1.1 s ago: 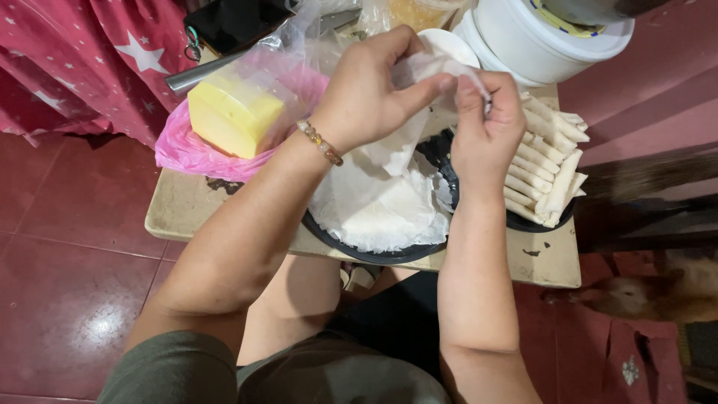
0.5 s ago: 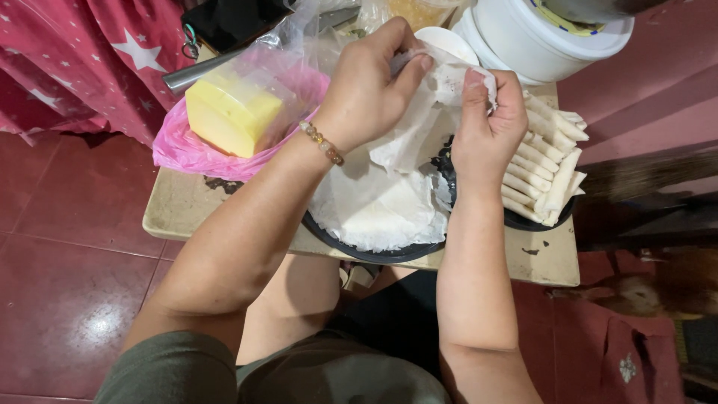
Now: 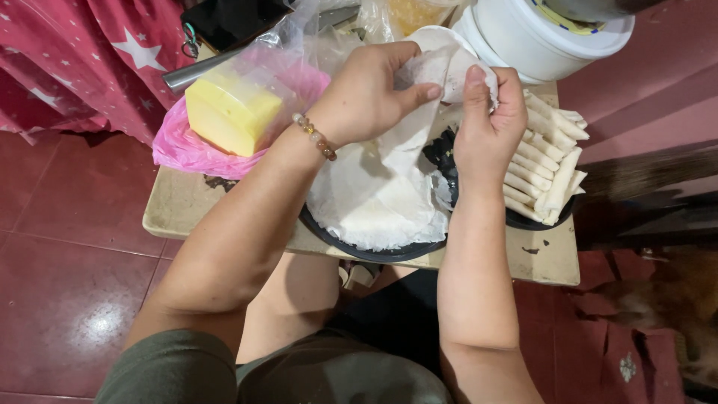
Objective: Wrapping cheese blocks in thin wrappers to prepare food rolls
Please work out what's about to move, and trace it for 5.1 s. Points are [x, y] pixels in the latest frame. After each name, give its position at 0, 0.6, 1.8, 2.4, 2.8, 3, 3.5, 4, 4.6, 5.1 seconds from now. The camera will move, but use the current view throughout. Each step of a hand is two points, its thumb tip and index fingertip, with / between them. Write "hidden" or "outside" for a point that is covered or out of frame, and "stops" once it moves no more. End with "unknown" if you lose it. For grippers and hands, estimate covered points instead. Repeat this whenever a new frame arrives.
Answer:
thin white spring roll wrapper: [432, 99] [431, 92] [450, 81] [425, 81] [465, 66] [469, 63] [438, 76] [446, 85] [438, 107] [438, 104]
thin off-white spring roll wrapper: hidden hidden hidden hidden hidden hidden [391, 104] [400, 107] [402, 132] [403, 132]
left hand: [439, 90]/[425, 82] [445, 79]/[417, 72] [438, 110]/[409, 94] [442, 101]/[434, 96] [437, 53]/[395, 51] [446, 78]/[398, 87] [417, 52]/[391, 27] [414, 58]/[410, 14] [425, 85]/[406, 82] [437, 71]/[401, 73]
right hand: [478, 72]/[473, 92] [455, 79]/[460, 89] [497, 68]/[490, 75] [400, 113]/[430, 48] [484, 67]/[501, 76] [502, 67]/[516, 80] [459, 89]/[485, 48] [479, 70]/[478, 71] [446, 82]/[450, 83] [463, 76]/[463, 83]

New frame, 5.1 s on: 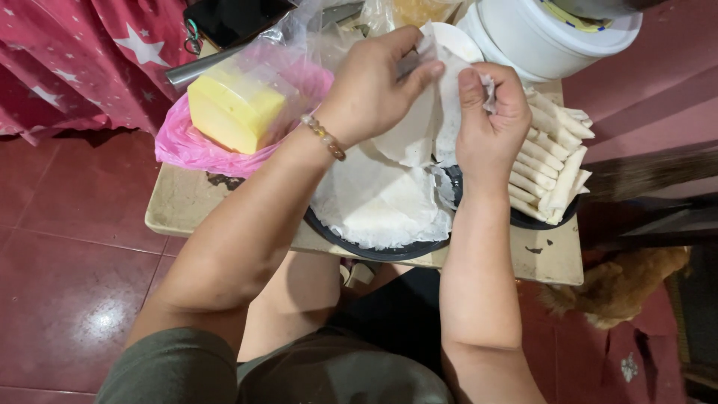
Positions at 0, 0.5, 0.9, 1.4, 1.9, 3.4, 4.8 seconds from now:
thin white spring roll wrapper: [443, 101] [441, 111] [440, 110] [436, 111] [435, 113] [472, 93] [458, 145]
thin off-white spring roll wrapper: [407, 129] [405, 130] [401, 132] [396, 136] [390, 140] [405, 82] [356, 184]
left hand: [443, 67]/[406, 70] [420, 79]/[426, 69] [422, 70]/[418, 65] [441, 87]/[430, 81] [440, 77]/[425, 73] [409, 13]/[386, 39] [450, 132]/[438, 115]
right hand: [469, 73]/[469, 80] [480, 68]/[474, 82] [473, 71]/[476, 72] [462, 74]/[463, 59] [469, 75]/[464, 68] [531, 66]/[515, 91] [523, 73]/[509, 87]

